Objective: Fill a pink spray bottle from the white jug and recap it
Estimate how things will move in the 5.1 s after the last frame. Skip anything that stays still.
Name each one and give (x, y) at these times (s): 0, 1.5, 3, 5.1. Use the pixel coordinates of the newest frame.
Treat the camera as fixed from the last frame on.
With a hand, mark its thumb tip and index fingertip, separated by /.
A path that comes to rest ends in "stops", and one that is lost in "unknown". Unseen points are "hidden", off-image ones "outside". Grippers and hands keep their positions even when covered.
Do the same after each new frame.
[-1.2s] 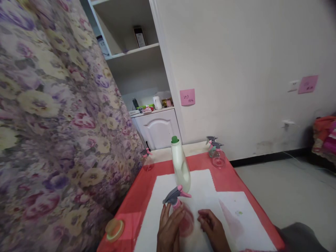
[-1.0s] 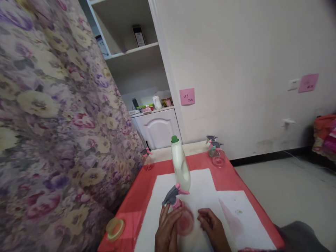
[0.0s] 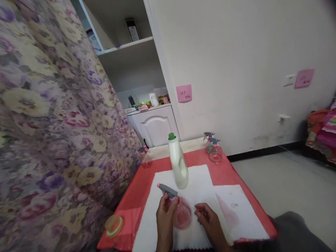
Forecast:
right hand: (197, 211)/(195, 208) (196, 213)/(195, 210) (178, 222)/(180, 196) (182, 221)/(183, 193)

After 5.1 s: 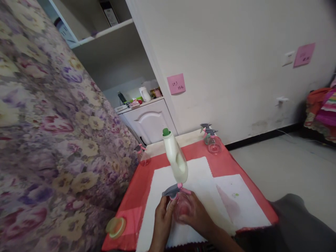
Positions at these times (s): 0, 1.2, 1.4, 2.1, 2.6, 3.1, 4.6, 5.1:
pink spray bottle with grey trigger head: (182, 204) (181, 208) (181, 207) (178, 212) (176, 213) (175, 215) (172, 212) (172, 211)
left hand: (176, 199)/(176, 197) (176, 199)/(177, 197) (176, 199)/(177, 195) (176, 201)/(177, 191) (175, 205)/(172, 188) (172, 206)/(172, 193) (173, 203)/(172, 198) (171, 200)/(172, 199)
right hand: (183, 218)/(181, 190) (189, 200)/(186, 201) (193, 192)/(190, 193) (174, 203)/(170, 200) (170, 204)/(173, 206) (173, 204)/(176, 201) (173, 202)/(176, 200) (173, 205)/(171, 197)

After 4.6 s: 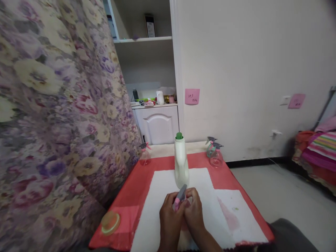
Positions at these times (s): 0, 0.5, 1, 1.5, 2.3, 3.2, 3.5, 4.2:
left hand: (185, 201)/(183, 196) (183, 198)/(182, 198) (183, 200)/(183, 199) (183, 199)/(184, 199) (184, 197)/(184, 196) (184, 200)/(182, 192) (183, 198)/(183, 192) (182, 210)/(178, 197)
right hand: (182, 200)/(186, 199) (183, 203)/(181, 195) (181, 203)/(184, 197) (180, 201)/(181, 197) (181, 201)/(180, 195) (182, 202)/(182, 193) (183, 203)/(182, 194) (182, 220)/(187, 195)

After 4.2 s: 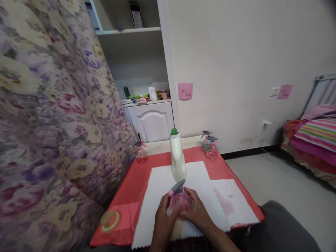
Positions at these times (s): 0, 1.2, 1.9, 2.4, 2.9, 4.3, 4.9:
pink spray bottle with grey trigger head: (182, 201) (187, 199) (187, 199) (188, 198) (187, 199) (187, 201) (187, 202)
left hand: (179, 203)/(175, 191) (171, 200)/(173, 195) (169, 200)/(170, 195) (169, 200)/(171, 194) (189, 207)/(183, 188) (172, 211)/(176, 200) (172, 211)/(176, 201)
right hand: (180, 212)/(183, 188) (188, 215)/(191, 189) (187, 215)/(193, 190) (193, 202)/(193, 185) (187, 190)/(184, 188) (188, 215)/(192, 191) (189, 214)/(193, 192)

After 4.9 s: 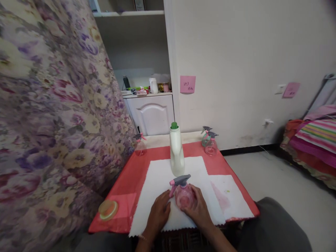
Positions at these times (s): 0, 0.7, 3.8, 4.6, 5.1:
pink spray bottle with grey trigger head: (184, 195) (184, 194) (214, 153) (215, 152) (213, 156)
right hand: (185, 207)/(190, 186) (184, 207)/(191, 185) (212, 159)/(217, 149) (218, 158)/(223, 149) (189, 214)/(187, 198)

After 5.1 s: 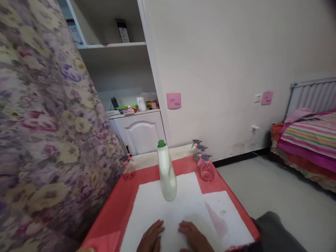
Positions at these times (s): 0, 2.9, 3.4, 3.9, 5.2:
pink spray bottle with grey trigger head: (128, 168) (127, 169) (127, 173) (149, 225) outside
left hand: (160, 237)/(164, 229) (131, 168)/(125, 164) (129, 170)/(125, 169) (150, 219)/(143, 212) (166, 223)/(173, 217)

